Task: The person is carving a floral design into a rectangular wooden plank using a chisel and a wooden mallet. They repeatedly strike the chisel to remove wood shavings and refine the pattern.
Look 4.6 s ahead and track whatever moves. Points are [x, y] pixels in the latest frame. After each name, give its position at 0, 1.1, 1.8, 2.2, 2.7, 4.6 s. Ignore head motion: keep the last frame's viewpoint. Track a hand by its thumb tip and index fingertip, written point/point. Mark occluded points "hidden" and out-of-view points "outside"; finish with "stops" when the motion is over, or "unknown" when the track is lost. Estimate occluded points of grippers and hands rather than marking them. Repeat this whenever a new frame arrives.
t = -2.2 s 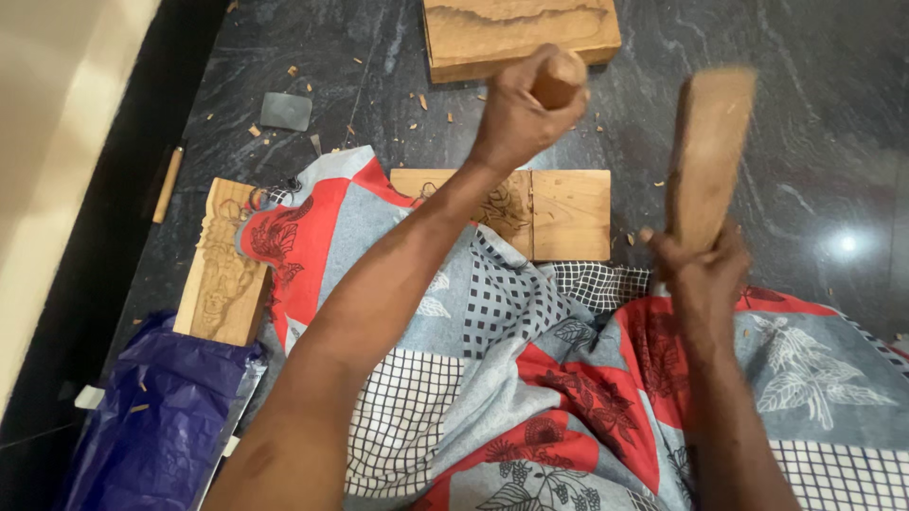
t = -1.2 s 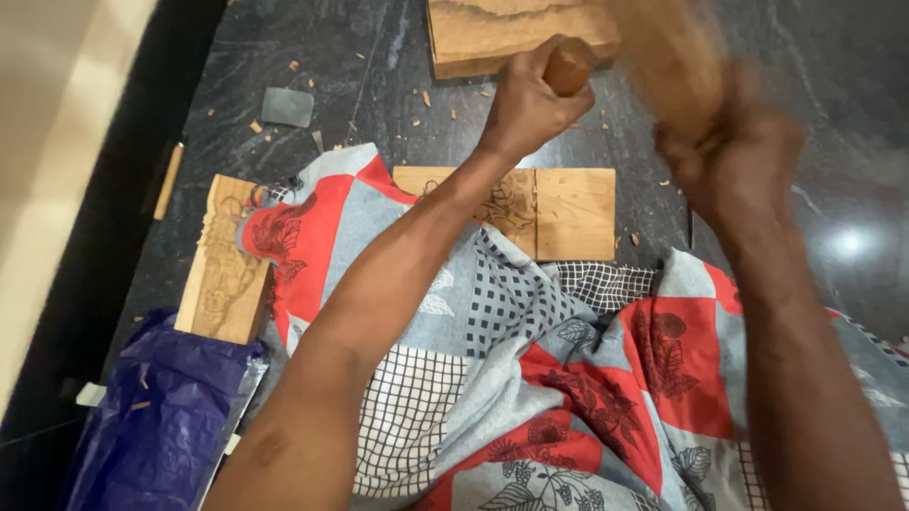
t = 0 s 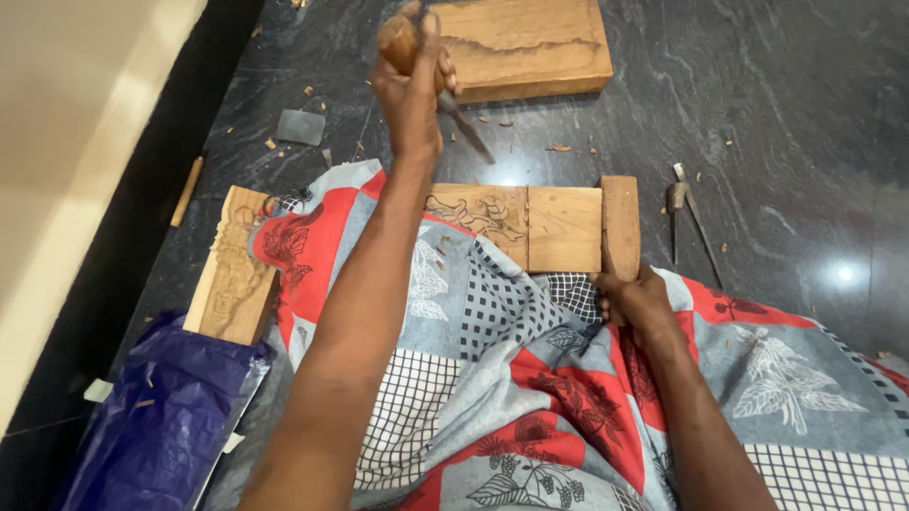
large chisel with wooden handle: [436, 89] [419, 88] [456, 101] [491, 62] [499, 77] [509, 86]
left hand: [433, 25]/[426, 15] [428, 38]/[424, 25] [483, 75]/[474, 45] outside [533, 9]/[522, 31] [538, 44]/[528, 45]

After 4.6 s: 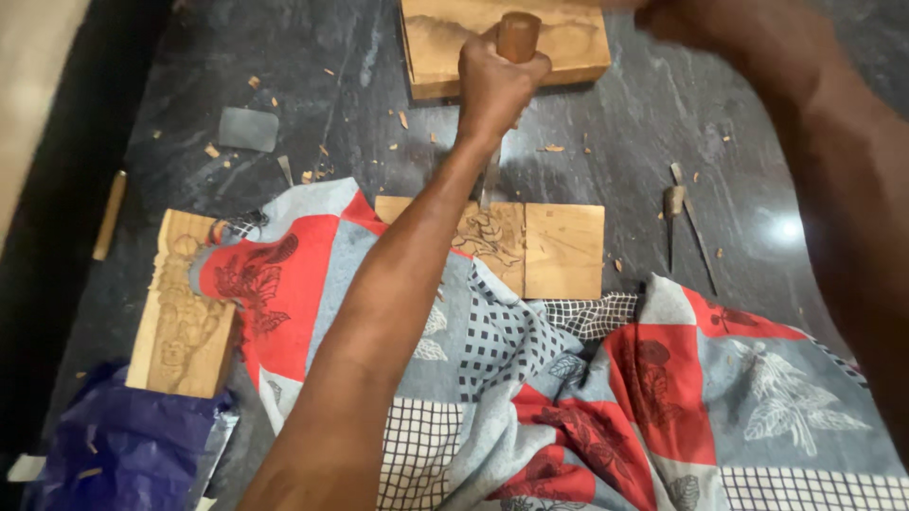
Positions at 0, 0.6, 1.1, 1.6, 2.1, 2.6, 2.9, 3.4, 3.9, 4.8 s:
large chisel with wooden handle: [506, 102] [508, 105] [496, 93] [502, 103] [573, 107] [567, 110] [566, 109] [518, 83] [535, 110] [550, 109]
wooden block mallet: hidden [614, 13] [725, 35] [829, 63] [764, 41] [773, 52] [737, 57] [792, 110] [903, 107] [822, 58]
left hand: [538, 56]/[527, 57] [542, 64]/[533, 64] [533, 20]/[515, 41] [549, 44]/[535, 49] [615, 85]/[613, 68] [610, 90]/[602, 85] [607, 93]/[598, 89] [560, 8]/[543, 40] [601, 52]/[572, 67] [590, 81]/[590, 58]

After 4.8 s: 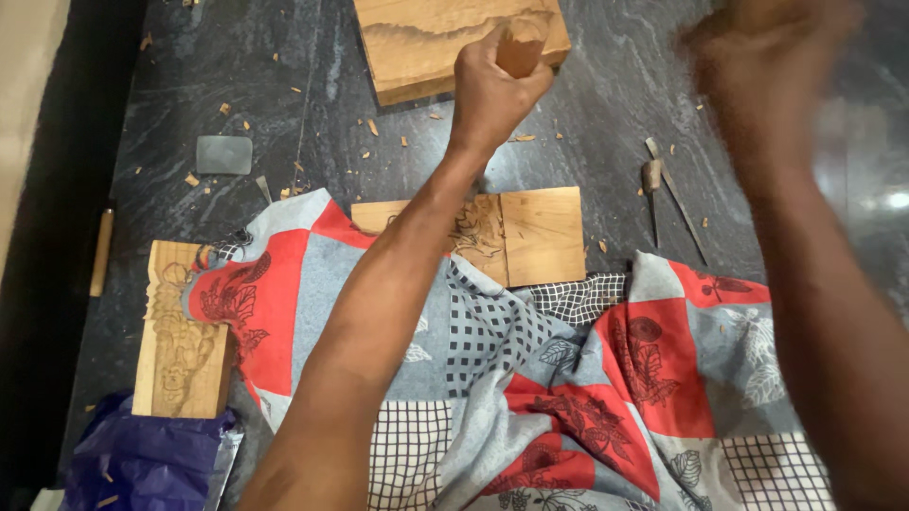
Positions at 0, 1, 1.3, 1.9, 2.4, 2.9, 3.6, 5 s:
large chisel with wooden handle: [504, 97] [509, 100] [505, 112] [495, 108] [513, 122] [540, 118] [527, 136] [446, 180]
wooden block mallet: [767, 11] [652, 25] [596, 49] [714, 213] [903, 125] [779, 57] [882, 165] [678, 267]
left hand: [539, 64]/[537, 40] [544, 73]/[540, 55] [546, 88]/[546, 77] [542, 33]/[525, 64] [569, 82]/[555, 85] [577, 103]/[577, 82] [604, 99]/[576, 102] [469, 120]/[461, 110]
right hand: [757, 19]/[728, 29] [641, 92]/[650, 32] [645, 114]/[667, 59] [657, 275]/[680, 269] [825, 141]/[850, 117] [680, 104]/[727, 61] [777, 211]/[815, 204] [631, 330]/[651, 317]

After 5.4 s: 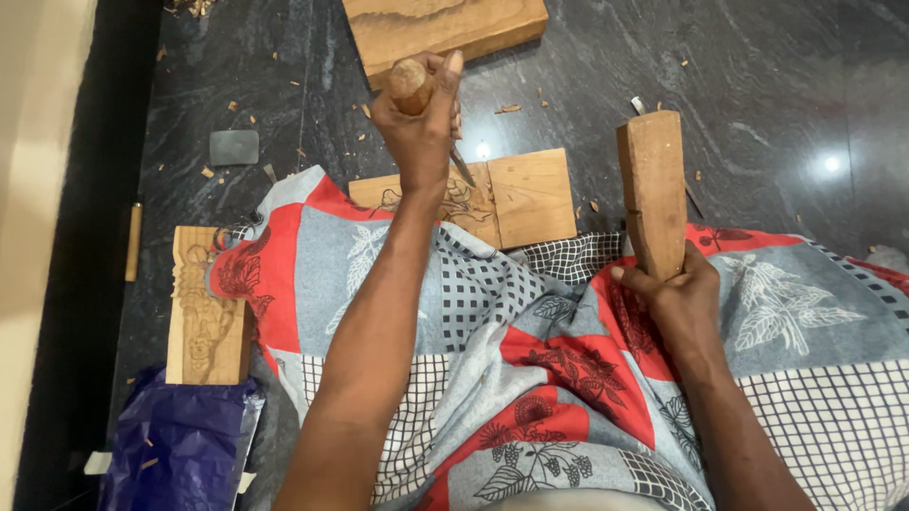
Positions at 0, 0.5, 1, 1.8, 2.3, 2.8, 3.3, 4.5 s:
large chisel with wooden handle: [433, 125] [437, 128] [441, 142] [412, 131] [414, 130] [427, 134] [427, 135] [419, 132]
wooden block mallet: [655, 202] [644, 202] [797, 79] [668, 145] [672, 149] [701, 43] outside [723, 73]
left hand: [452, 65]/[448, 68] [457, 66]/[451, 71] [466, 103]/[462, 92] [406, 71]/[408, 74] [411, 73]/[413, 76] [444, 93]/[443, 91] [444, 97]/[439, 92] [419, 81]/[421, 79]
right hand: [617, 270]/[642, 256] [612, 271]/[639, 247] [663, 163]/[737, 120] [633, 223]/[677, 199] [632, 228]/[678, 201] [612, 81]/[679, 28] [526, 22]/outside [674, 115]/[758, 63]

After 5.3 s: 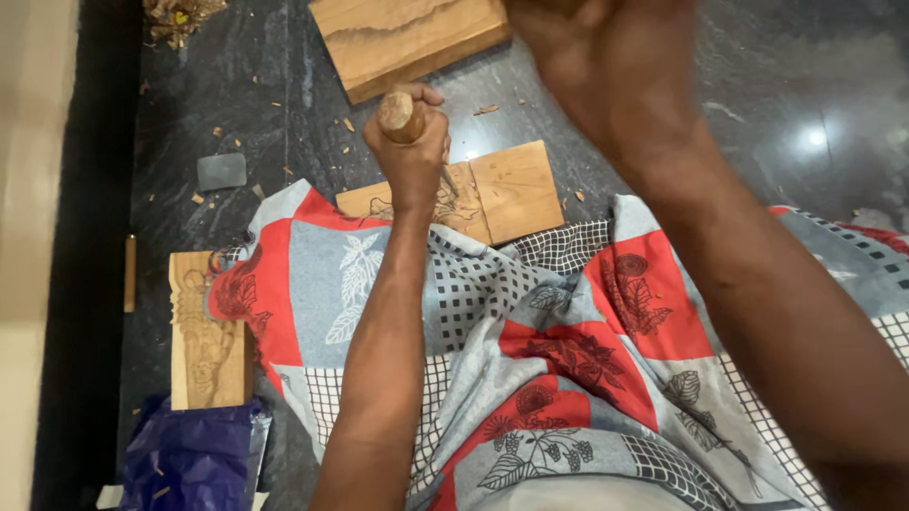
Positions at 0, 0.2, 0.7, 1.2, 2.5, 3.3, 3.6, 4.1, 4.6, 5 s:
large chisel with wooden handle: [420, 145] [415, 156] [394, 140] [404, 138] [382, 110] [399, 134] [410, 135] [408, 150] [349, 95] [371, 81]
wooden block mallet: [554, 7] [423, 71] [648, 38] [651, 46] [596, 190] [632, 152] [541, 121] [392, 71] [636, 162] [592, 175]
left hand: [440, 111]/[434, 104] [439, 126]/[434, 115] [387, 81]/[387, 85] [409, 83]/[408, 84] [371, 45]/[361, 36] [389, 63]/[415, 82] [427, 83]/[428, 86] [421, 116]/[421, 108] [302, 45]/[319, 42] [358, 29]/[364, 15]
right hand: [518, 9]/[542, 12] [537, 89]/[526, 42] [622, 84]/[679, 20] [624, 99]/[689, 40] [576, 237]/[586, 235] [601, 215]/[619, 204] [623, 48]/[666, 25] [505, 44]/[500, 15] [603, 212]/[618, 211] [566, 217]/[572, 215]

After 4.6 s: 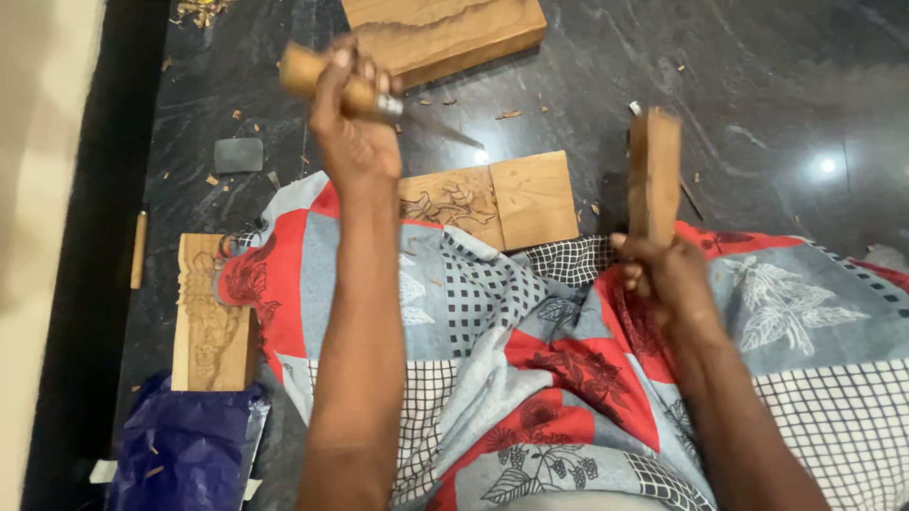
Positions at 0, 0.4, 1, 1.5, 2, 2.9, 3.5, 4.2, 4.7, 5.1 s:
large chisel with wooden handle: [378, 102] [401, 90] [401, 106] [427, 113] [428, 120] [419, 138] [364, 170] [365, 209] [399, 227] [411, 193]
wooden block mallet: [653, 187] [607, 196] [604, 196] [599, 195] [597, 194] [595, 198] [603, 191] [584, 202] [574, 186] [565, 173]
wooden plank with floral carving: [466, 212] [466, 212] [466, 212] [466, 212] [466, 212] [466, 212] [466, 212] [473, 225] [487, 229] [488, 222]
left hand: [336, 50]/[352, 48] [393, 38]/[399, 25] [384, 41]/[388, 46] [444, 64]/[424, 32] [440, 53]/[430, 40] [420, 78]/[412, 72] [440, 175]/[434, 134] [434, 218]/[405, 197] [463, 248]/[446, 224] [458, 196]/[448, 169]
right hand: [616, 234]/[631, 234] [578, 235]/[584, 234] [578, 234]/[583, 230] [578, 234]/[582, 232] [576, 233]/[580, 232] [575, 236]/[579, 235] [561, 228]/[568, 239] [561, 245]/[553, 247] [550, 231]/[544, 222] [544, 219]/[540, 206]

